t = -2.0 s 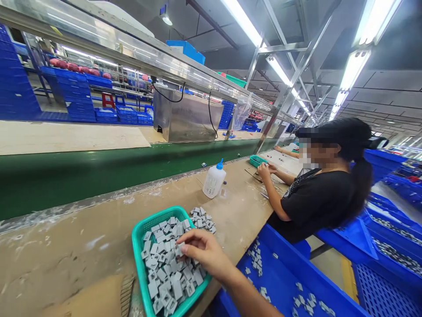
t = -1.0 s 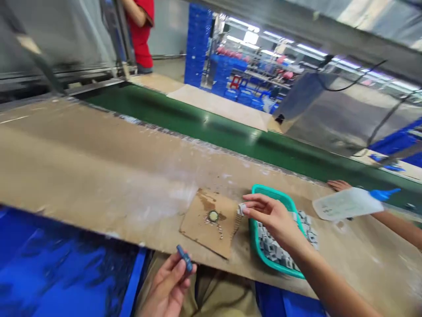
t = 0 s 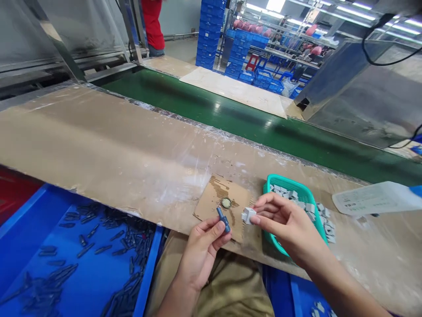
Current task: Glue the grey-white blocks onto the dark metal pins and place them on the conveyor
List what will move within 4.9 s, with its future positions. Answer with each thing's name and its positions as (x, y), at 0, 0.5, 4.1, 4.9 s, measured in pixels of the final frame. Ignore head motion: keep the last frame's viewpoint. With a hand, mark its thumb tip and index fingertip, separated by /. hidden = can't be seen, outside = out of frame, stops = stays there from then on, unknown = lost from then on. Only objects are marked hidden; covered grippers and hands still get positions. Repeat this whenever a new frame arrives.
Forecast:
grey-white block: (249, 216) (297, 228) (301, 154) (301, 154)
dark metal pin: (224, 220) (263, 226) (302, 157) (302, 157)
grey-white block: hidden hidden (271, 188) (227, 202)
left hand: (226, 225)/(222, 221) (268, 230)/(261, 227) unknown
right hand: (250, 220)/(255, 209) (276, 238)/(282, 220) (271, 191)/(267, 185) (230, 205)/(228, 202)

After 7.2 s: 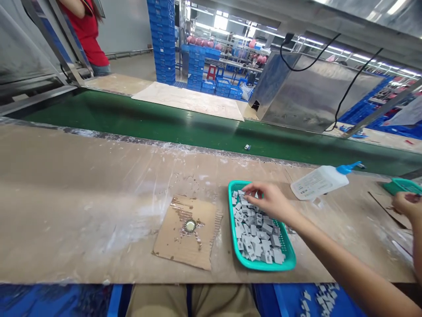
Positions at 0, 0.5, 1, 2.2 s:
grey-white block: hidden (237, 200) (231, 211) (196, 265)
right hand: (245, 193)/(242, 189) (236, 202)/(234, 202) (232, 209)/(227, 208) (197, 282)/(194, 261)

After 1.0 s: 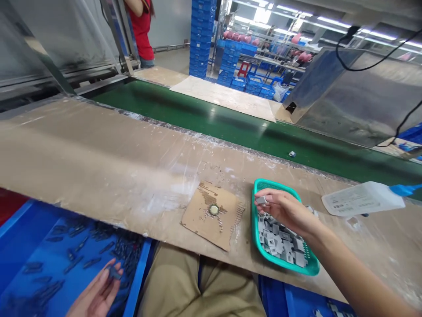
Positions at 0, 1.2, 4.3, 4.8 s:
grey-white block: (261, 201) (230, 235) (336, 160) (336, 160)
dark metal pin: hidden (225, 237) (334, 161) (334, 161)
grey-white block: hidden hidden (299, 208) (287, 193)
right hand: (263, 198)/(257, 198) (228, 249)/(230, 228) (305, 218)/(295, 205) (295, 197)/(288, 190)

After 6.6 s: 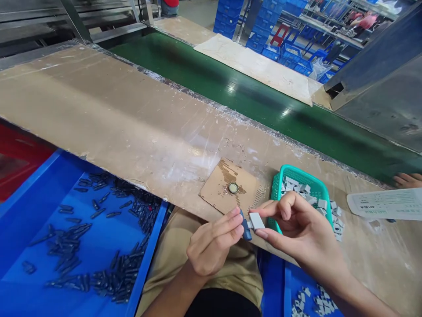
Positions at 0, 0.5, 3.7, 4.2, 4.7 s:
grey-white block: (256, 221) (263, 218) (350, 141) stops
dark metal pin: (245, 226) (248, 229) (346, 141) stops
left hand: (229, 232)/(246, 228) (237, 238)/(249, 230) unknown
right hand: (257, 229)/(287, 222) (260, 231)/(290, 221) (284, 181)/(283, 182) (286, 183)/(280, 178) (288, 195)/(285, 186)

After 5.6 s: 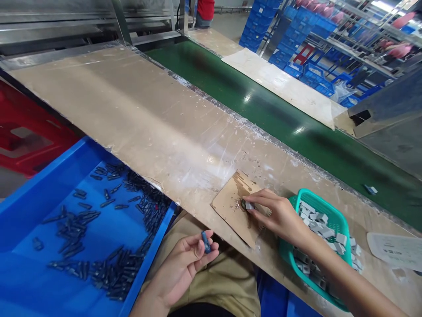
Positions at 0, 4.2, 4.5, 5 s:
grey-white block: (248, 204) (372, 184) stops
dark metal pin: (206, 242) (369, 186) stops
grey-white block: hidden (300, 204) (315, 203) (265, 205)
dark metal pin: hidden (177, 241) (187, 235) (222, 231)
left hand: (208, 241)/(210, 234) (184, 244)/(177, 236) (194, 240)/(189, 229) (224, 232)/(224, 229)
right hand: (251, 208)/(242, 200) (300, 206)/(301, 203) (313, 209)/(317, 203) (267, 210)/(260, 199)

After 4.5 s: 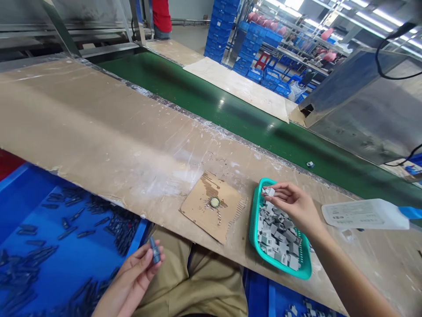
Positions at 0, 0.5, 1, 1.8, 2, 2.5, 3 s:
grey-white block: (268, 192) (226, 202) (212, 204) (216, 240) (215, 245) (224, 237) (214, 251)
dark metal pin: (154, 250) (185, 237) (185, 235) (206, 241) (207, 245) (199, 241) (209, 261)
left hand: (162, 253)/(157, 243) (186, 237)/(189, 234) (185, 236)/(186, 235) (205, 242)/(213, 238) (208, 246)/(215, 244) (205, 240)/(197, 241) (206, 263)/(207, 265)
right hand: (266, 197)/(271, 191) (228, 206)/(222, 197) (216, 205)/(205, 197) (221, 249)/(213, 229) (221, 254)/(213, 233) (221, 248)/(223, 229) (213, 266)/(219, 240)

